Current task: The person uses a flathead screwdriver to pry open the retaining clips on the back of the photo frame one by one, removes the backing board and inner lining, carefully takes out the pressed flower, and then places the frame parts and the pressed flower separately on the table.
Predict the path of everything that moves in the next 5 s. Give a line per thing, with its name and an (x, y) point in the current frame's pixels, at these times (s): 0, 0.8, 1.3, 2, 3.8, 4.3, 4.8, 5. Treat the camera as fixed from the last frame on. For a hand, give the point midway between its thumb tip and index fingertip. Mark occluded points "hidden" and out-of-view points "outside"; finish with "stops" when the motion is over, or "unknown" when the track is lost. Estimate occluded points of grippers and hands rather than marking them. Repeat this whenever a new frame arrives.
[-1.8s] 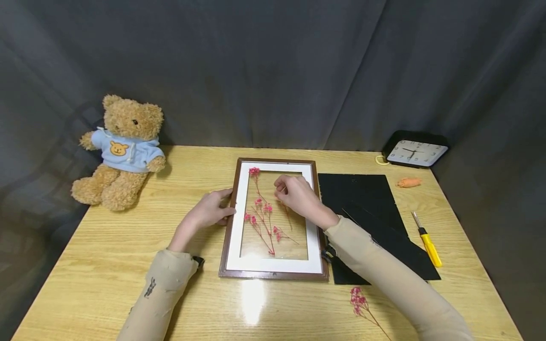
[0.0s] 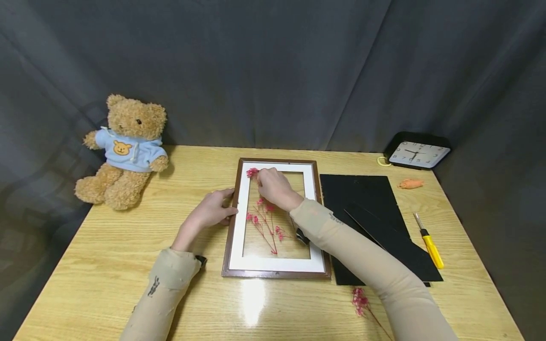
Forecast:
pink pressed flower sprig with one dense cluster: (256, 177) (266, 174) (289, 185) (327, 214) hidden (379, 304) stops
right hand: (268, 188) (276, 184) (301, 195) (341, 227) unknown

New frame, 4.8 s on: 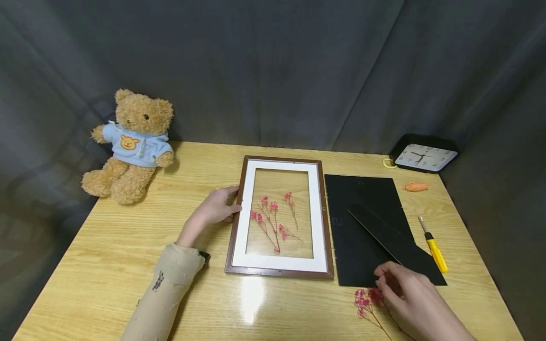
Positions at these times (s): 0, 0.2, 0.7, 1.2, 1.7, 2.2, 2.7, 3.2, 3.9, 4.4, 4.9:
right hand: (380, 284) (364, 272) (329, 251) (304, 237) (281, 231) (276, 226) stops

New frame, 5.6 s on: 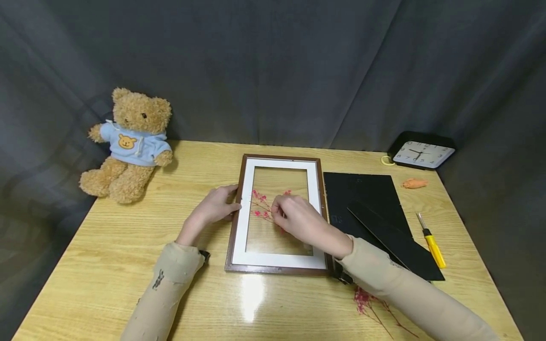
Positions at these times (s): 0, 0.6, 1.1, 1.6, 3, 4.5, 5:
large branched pink pressed flower sprig: (270, 210) (288, 213) (325, 227) (360, 249) (421, 309) hidden (419, 319)
right hand: (278, 216) (298, 219) (336, 236) (372, 260) (437, 326) (388, 293) (352, 261)

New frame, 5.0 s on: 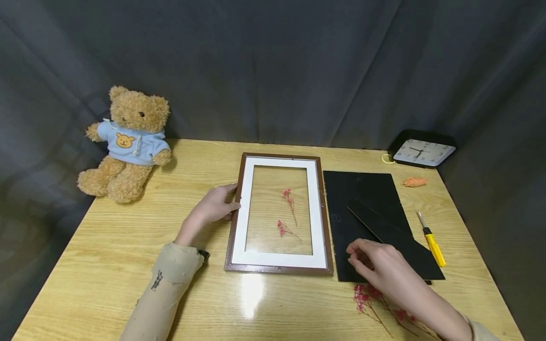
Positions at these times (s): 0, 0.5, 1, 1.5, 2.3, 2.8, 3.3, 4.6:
slender pink pressed flower sprig: (291, 204) (291, 204) (291, 204) (290, 202) (289, 203) (288, 200) (306, 195) (421, 222)
right hand: (352, 261) (325, 237) (309, 217) (297, 210) (297, 209) (297, 205) (316, 203) (435, 236)

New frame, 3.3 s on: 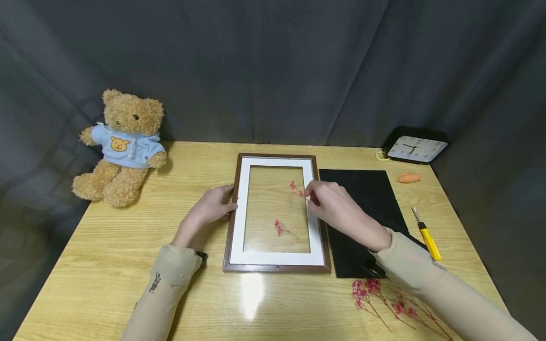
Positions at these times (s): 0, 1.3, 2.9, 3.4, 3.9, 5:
slender pink pressed flower sprig: (302, 193) (415, 217) hidden hidden (446, 273) (446, 273)
right hand: (312, 201) (429, 230) unknown

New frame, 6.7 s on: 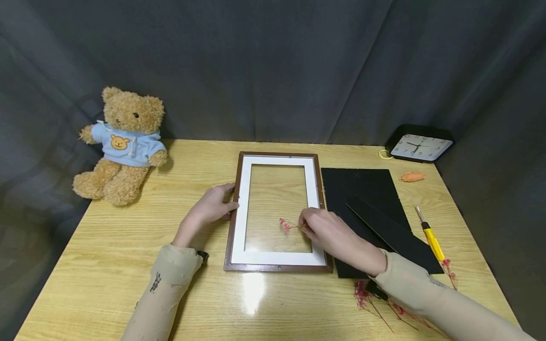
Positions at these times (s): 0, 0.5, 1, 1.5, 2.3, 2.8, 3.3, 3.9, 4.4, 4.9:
small pink pressed flower sprig: (291, 225) (312, 217) (356, 214) (406, 215) (459, 257) hidden hidden hidden (451, 263) (451, 263)
right hand: (306, 229) (330, 224) (373, 223) (423, 229) (481, 278) unknown

